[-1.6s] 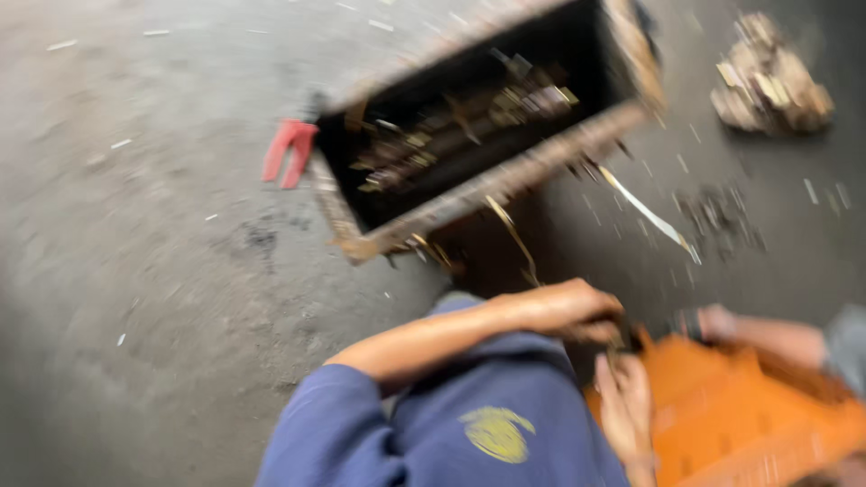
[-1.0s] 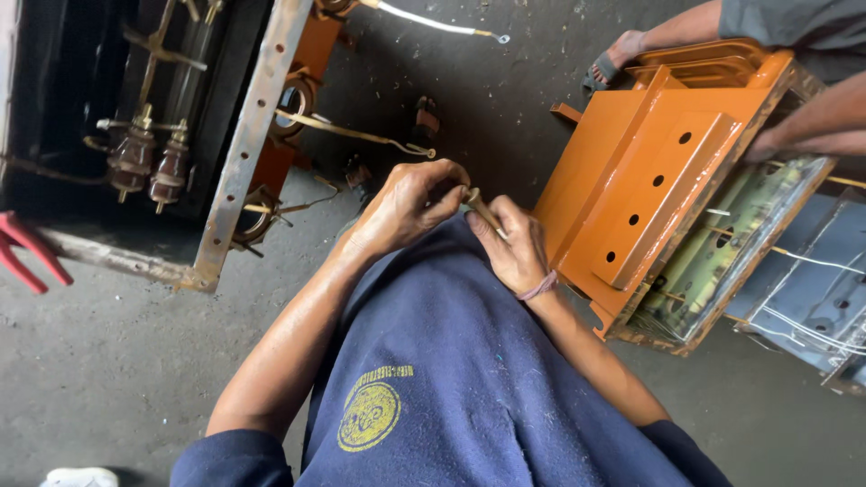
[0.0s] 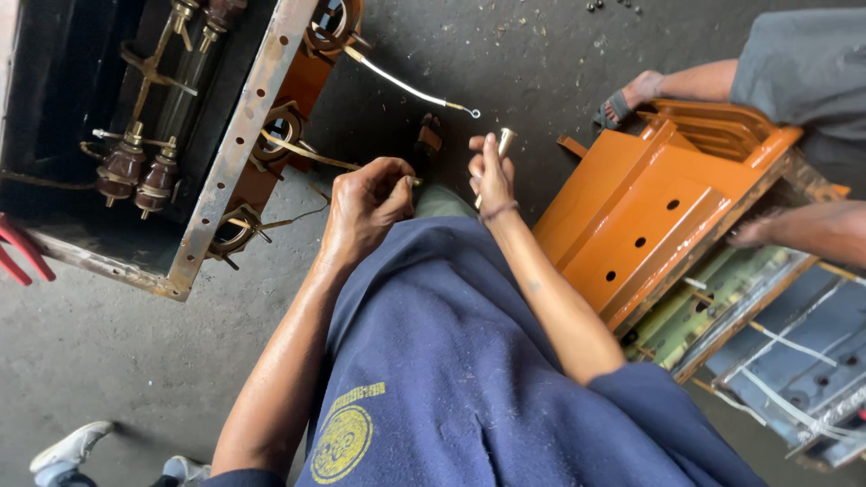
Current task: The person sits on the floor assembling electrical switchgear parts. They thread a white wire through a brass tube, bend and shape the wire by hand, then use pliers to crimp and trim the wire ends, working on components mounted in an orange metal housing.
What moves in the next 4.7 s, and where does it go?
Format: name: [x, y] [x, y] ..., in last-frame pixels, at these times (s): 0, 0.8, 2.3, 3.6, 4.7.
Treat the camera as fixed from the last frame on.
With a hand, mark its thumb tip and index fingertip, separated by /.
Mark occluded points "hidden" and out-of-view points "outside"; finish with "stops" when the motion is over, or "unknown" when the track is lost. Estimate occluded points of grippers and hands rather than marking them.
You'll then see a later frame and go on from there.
brass terminal stud: [498, 157] [397, 57] [388, 90] [383, 102] [445, 122]
white-sleeved wire with ring end: [406, 87] [346, 43] [338, 59] [342, 58] [356, 64]
left hand: [410, 178]/[415, 179] [334, 162]/[342, 159] [331, 84]/[337, 82] [352, 95]/[358, 80] [414, 108]/[414, 95]
right hand: [490, 131]/[471, 142] [399, 44]/[381, 58] [366, 82]/[359, 85] [367, 99]/[355, 90] [436, 126]/[446, 116]

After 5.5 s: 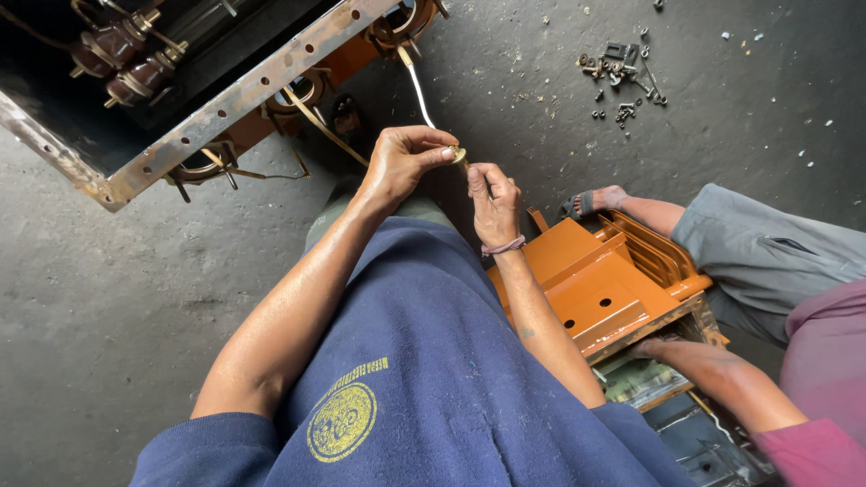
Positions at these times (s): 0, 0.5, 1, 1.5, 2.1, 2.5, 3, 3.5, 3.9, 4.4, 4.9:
brass terminal stud: [464, 165] [462, 166] [463, 155] [462, 155] [460, 156] [468, 171] [463, 155] [472, 170] [474, 165] [481, 165] [484, 164]
left hand: [452, 152]/[455, 142] [451, 158]/[456, 148] [452, 151]/[456, 142] [450, 145]/[456, 140] [448, 149]/[455, 142] [448, 147]/[455, 141] [451, 145]/[457, 139] [449, 135]/[456, 129] [450, 138]/[456, 132] [455, 134]/[461, 128] [456, 132]/[464, 126]
right hand: [471, 169]/[468, 173] [464, 173]/[468, 174] [465, 161]/[469, 165] [473, 153]/[456, 164] [466, 156]/[455, 168] [469, 147]/[458, 157] [472, 141]/[456, 153] [489, 164]/[475, 183] [497, 173]/[485, 193] [508, 176]/[492, 195] [501, 183]/[501, 189]

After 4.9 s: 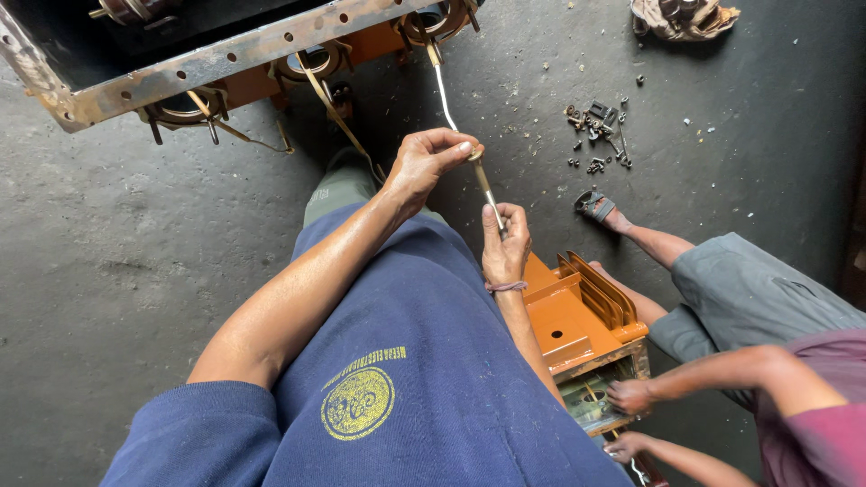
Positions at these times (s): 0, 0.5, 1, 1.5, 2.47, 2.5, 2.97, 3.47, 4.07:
red-handled pliers: hidden hidden hidden hidden hidden hidden [192, 61] [468, 212] [581, 207]
brass terminal stud: [484, 184] [480, 177] [480, 180] [502, 166] [547, 202] [542, 207] [489, 212] [452, 169] [470, 152]
white-sleeved wire with ring end: [441, 88] [440, 86] [439, 84] [452, 74] [499, 125] [499, 130] [460, 118] [433, 92] [446, 86]
left hand: [467, 147]/[475, 143] [465, 142]/[472, 140] [466, 140]/[472, 139] [496, 119]/[502, 120] unknown
right hand: [495, 207]/[491, 212] [501, 197]/[484, 219] [499, 192]/[477, 209] [516, 177]/[497, 199] [540, 222]/[537, 221] [535, 226]/[533, 225] [499, 234]/[494, 237] [477, 206]/[463, 209] [562, 202]/[559, 213]

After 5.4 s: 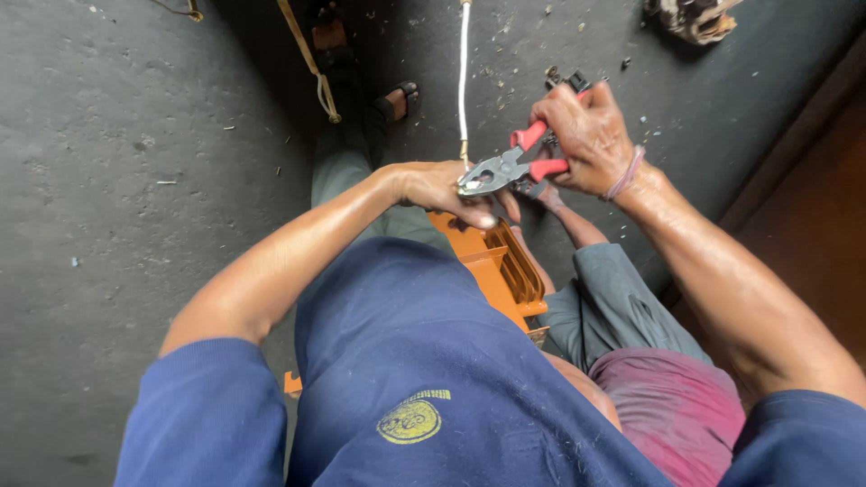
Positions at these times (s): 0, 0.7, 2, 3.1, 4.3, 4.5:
red-handled pliers: [525, 153] [527, 166] [531, 162] [527, 230] [433, 157] [437, 159]
brass terminal stud: [470, 188] [471, 189] [473, 167] [441, 44] stops
white-sleeved wire with ring end: [463, 81] [469, 88] [470, 89] [477, 43] stops
white-sleeved wire with brass stud: [303, 51] [303, 51] [303, 51] [340, 116] [322, 103] [331, 117]
left hand: [490, 230]/[506, 223] [464, 212]/[463, 207] [466, 174]/[475, 149] [362, 148]/[359, 135] [402, 217]/[417, 202] [410, 214]/[414, 213]
right hand: [539, 162]/[539, 124] [541, 175]/[549, 134] [540, 188]/[553, 137] [521, 252]/[524, 235] [449, 169]/[439, 112] [453, 158]/[442, 115]

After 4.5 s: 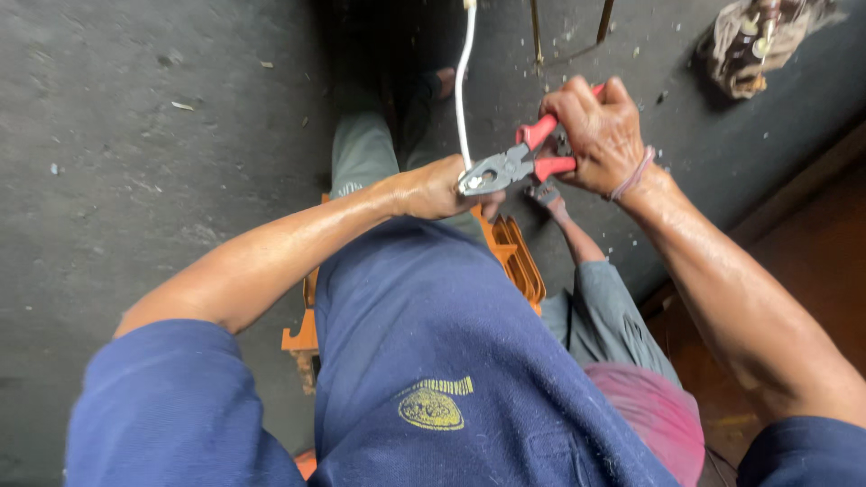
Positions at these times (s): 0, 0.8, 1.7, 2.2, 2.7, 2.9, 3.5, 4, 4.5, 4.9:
red-handled pliers: [528, 154] [496, 155] [488, 188] [514, 243] [423, 245] [391, 164] [311, 150] [340, 164] [326, 141] [321, 152]
white-sleeved wire with brass stud: [460, 89] [427, 85] [428, 88] [408, 26] stops
white-sleeved wire with brass stud: hidden hidden hidden outside outside [283, 10] outside [263, 14] [268, 21] [249, 48]
left hand: [493, 203]/[497, 203] [445, 191]/[455, 185] [428, 193]/[443, 174] [383, 106]/[388, 87] outside outside [253, 151]/[284, 130] [276, 163]/[277, 163] [282, 195]/[282, 188] [275, 141]/[269, 135]
right hand: [542, 157]/[550, 112] [509, 172]/[514, 121] [500, 208]/[513, 151] [503, 264]/[519, 246] [411, 258]/[426, 241] [373, 184]/[389, 161] [286, 170]/[295, 141] [352, 188]/[351, 129] [337, 156]/[340, 97] [331, 164]/[335, 121]

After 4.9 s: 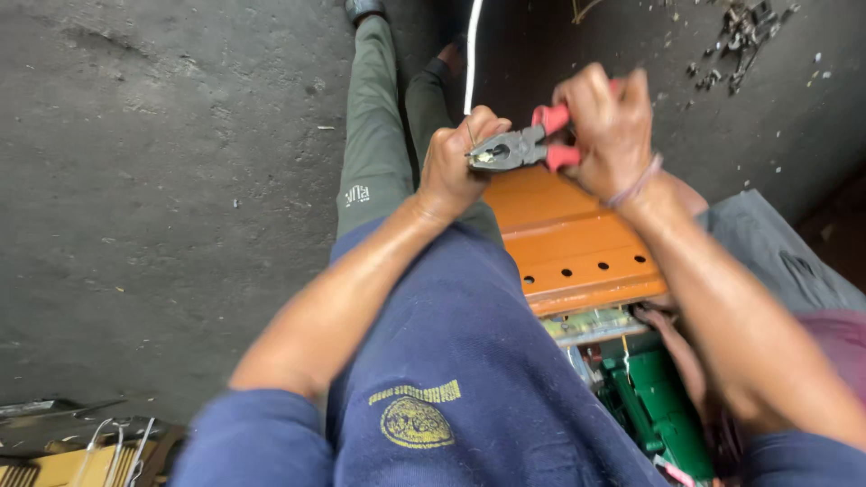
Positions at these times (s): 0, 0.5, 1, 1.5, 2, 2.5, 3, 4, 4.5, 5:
red-handled pliers: [541, 141] [570, 106] [570, 106] [573, 101] [550, 121] [578, 102] hidden hidden hidden hidden
white-sleeved wire with brass stud: [471, 57] [504, 34] [507, 22] [509, 66] outside outside [483, 28] [453, 65] [470, 0] outside
left hand: [497, 140]/[495, 135] [528, 151]/[531, 160] [523, 162]/[526, 169] [517, 137]/[520, 129] [484, 102]/[483, 97] [477, 100]/[468, 87] [469, 158]/[482, 144] [456, 174]/[466, 160] [466, 125]/[478, 123] [477, 120]/[506, 123]
right hand: [546, 150]/[562, 107] [590, 120]/[585, 62] [579, 110]/[580, 58] [594, 83]/[605, 56] [560, 142]/[571, 107] [562, 131]/[576, 102] unknown

